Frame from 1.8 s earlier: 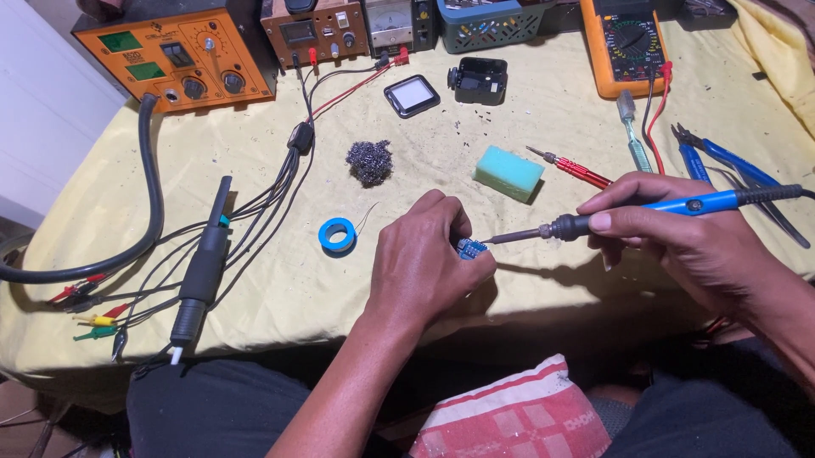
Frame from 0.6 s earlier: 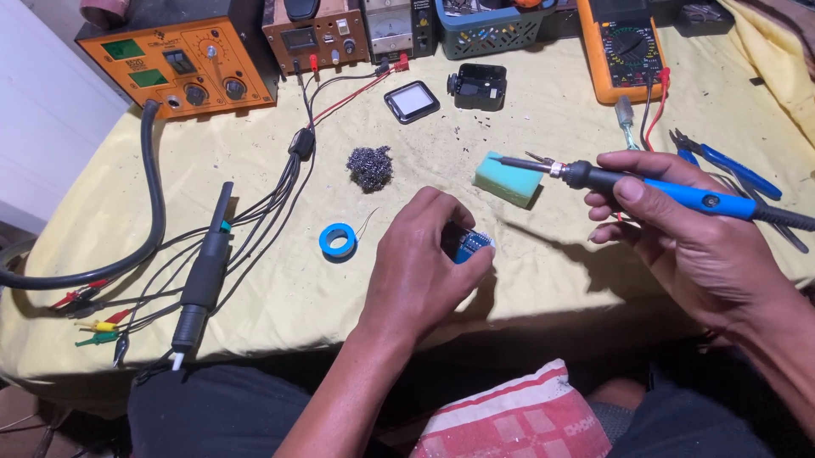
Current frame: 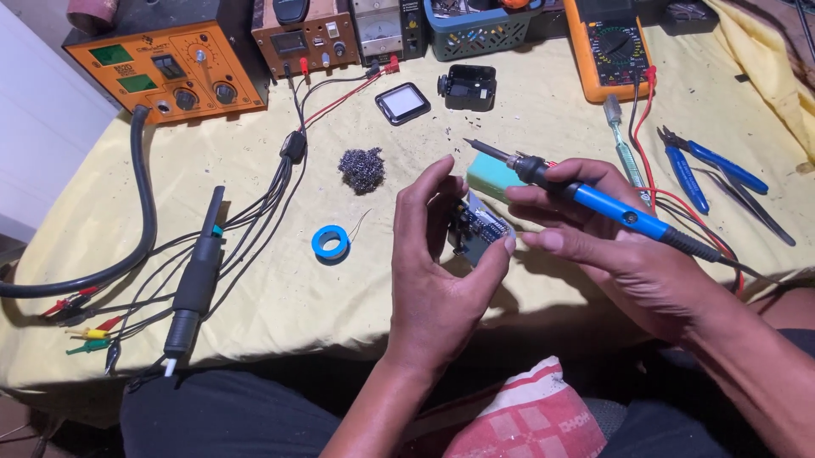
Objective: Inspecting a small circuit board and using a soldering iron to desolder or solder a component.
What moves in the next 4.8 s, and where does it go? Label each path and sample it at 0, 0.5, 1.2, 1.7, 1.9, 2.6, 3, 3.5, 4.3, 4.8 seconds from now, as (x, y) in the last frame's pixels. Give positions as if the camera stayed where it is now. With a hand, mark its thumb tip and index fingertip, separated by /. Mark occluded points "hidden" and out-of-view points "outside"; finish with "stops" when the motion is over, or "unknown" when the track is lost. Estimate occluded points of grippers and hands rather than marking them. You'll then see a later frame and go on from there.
small blue circuit board: (480, 230) (513, 231) (522, 231) (519, 233) (517, 234) (517, 233) (510, 230) (507, 226) stops
left hand: (505, 238)/(451, 162) (529, 251)/(458, 148) (539, 254)/(502, 187) (533, 259)/(502, 195) (531, 259)/(503, 194) (529, 260)/(502, 193) (527, 260)/(494, 187) (528, 256)/(490, 187) (524, 261)/(485, 190) (524, 258)/(484, 193)
right hand: (544, 243)/(553, 182) (548, 276)/(549, 177) (553, 274)/(557, 183) (553, 270)/(559, 184) (550, 270)/(557, 187) (551, 268)/(556, 187) (549, 268)/(558, 184) (547, 260)/(563, 182) (544, 259)/(560, 188) (541, 257)/(560, 189)

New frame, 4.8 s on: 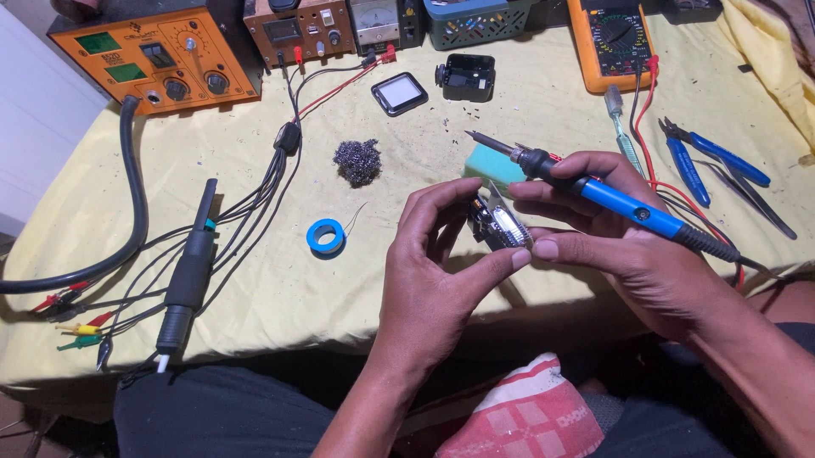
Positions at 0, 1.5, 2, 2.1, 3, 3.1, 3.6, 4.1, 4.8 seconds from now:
blue and black soldering iron: (593, 191) (646, 187) (674, 194) (678, 201) (653, 240) (655, 237) (656, 227) (650, 225) (640, 227)
small blue circuit board: (499, 220) (466, 232) (459, 224) (457, 225) (442, 238) (443, 236) (439, 229) (437, 236) (435, 236)
left hand: (523, 251)/(482, 185) (496, 236)/(455, 190) (487, 234)/(448, 182) (485, 234)/(447, 184) (464, 248)/(433, 208) (465, 246)/(432, 207) (462, 233)/(426, 192) (457, 229)/(433, 217) (454, 230)/(436, 226)
right hand: (540, 251)/(559, 181) (643, 160)/(588, 142) (667, 177)/(619, 166) (674, 185)/(633, 163) (624, 229)/(601, 217) (628, 228)/(605, 213) (630, 218)/(605, 193) (619, 221)/(593, 192) (615, 222)/(589, 194)

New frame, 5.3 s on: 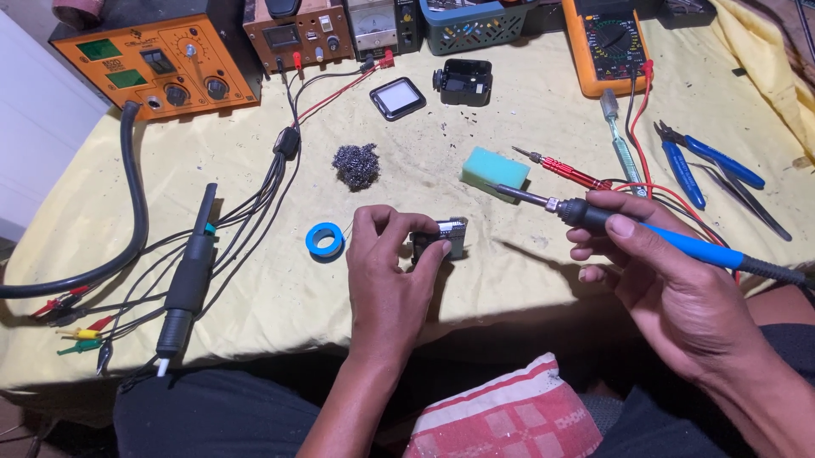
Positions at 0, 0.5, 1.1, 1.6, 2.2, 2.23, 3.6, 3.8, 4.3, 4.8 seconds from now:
blue and black soldering iron: (642, 230) (645, 230) (641, 231) (641, 232) (640, 235) (640, 235) (605, 249) (605, 250) (604, 251) (598, 247)
small blue circuit board: (441, 239) (436, 244) (439, 247) (441, 260) (437, 264) (436, 264) (417, 229) (421, 233) stops
left hand: (443, 242)/(437, 229) (455, 251)/(439, 209) (457, 285)/(462, 216) (438, 266)/(436, 229) (440, 264)/(414, 244) (440, 264)/(414, 244) (424, 231)/(402, 214) (423, 236)/(405, 221) (417, 231)/(410, 222) (416, 230)/(407, 225)
right hand: (613, 225)/(588, 198) (618, 224)/(595, 199) (613, 225)/(590, 201) (615, 228)/(591, 200) (614, 230)/(590, 207) (614, 230)/(590, 207) (572, 243)/(549, 217) (575, 242)/(552, 217) (571, 245)/(548, 219) (565, 242)/(539, 217)

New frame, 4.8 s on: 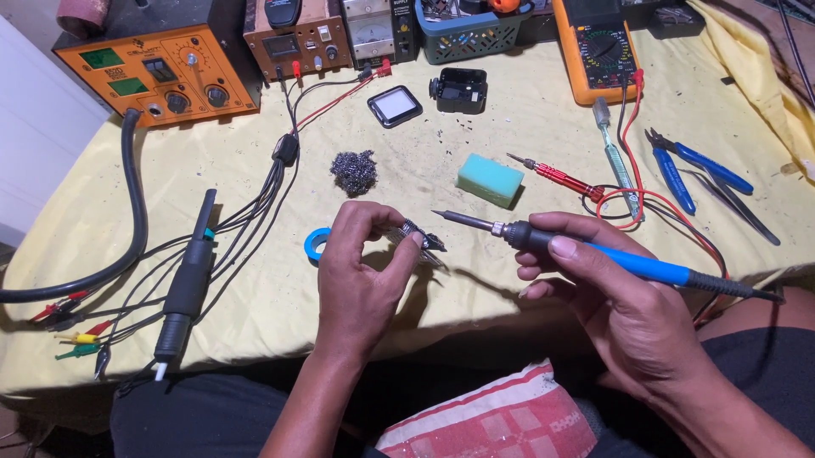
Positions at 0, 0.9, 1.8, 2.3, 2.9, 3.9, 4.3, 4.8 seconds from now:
blue and black soldering iron: (590, 252) (579, 248) (573, 250) (572, 253) stops
right hand: (557, 247)/(533, 222) (544, 241)/(519, 220) (536, 242)/(511, 223) (532, 246)/(509, 227) (534, 254)/(512, 228) (533, 259)/(511, 232) stops

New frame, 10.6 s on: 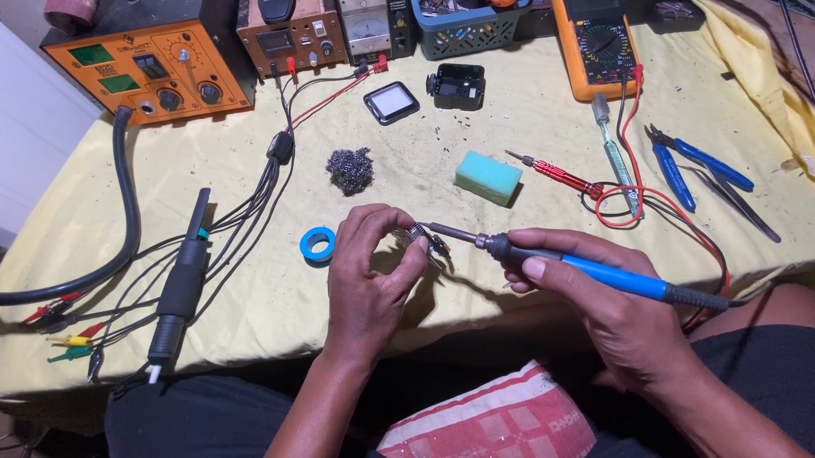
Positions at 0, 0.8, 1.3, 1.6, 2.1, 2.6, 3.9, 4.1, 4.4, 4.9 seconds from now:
blue and black soldering iron: (570, 263) (572, 263) (570, 266) (570, 268) (569, 271) (588, 259) (605, 235) (598, 227) (591, 226) (604, 228)
small blue circuit board: (427, 242) (427, 242) (427, 243) (427, 243) (427, 244) (428, 244) (470, 234) (483, 241) (491, 245) (498, 238)
left hand: (419, 241)/(414, 228) (419, 241)/(414, 228) (418, 241)/(413, 229) (418, 242)/(413, 230) (418, 241)/(413, 231) (417, 242)/(412, 229) (428, 221)/(425, 193) (442, 229)/(438, 202) (450, 236)/(445, 210) (459, 244)/(460, 200)
right hand: (529, 267)/(511, 238) (529, 265)/(511, 236) (530, 267)/(511, 239) (530, 259)/(512, 240) (532, 256)/(514, 246) (554, 246)/(534, 226) (557, 242)/(556, 191) (542, 262)/(552, 180) (527, 281)/(549, 182) (528, 279)/(563, 186)

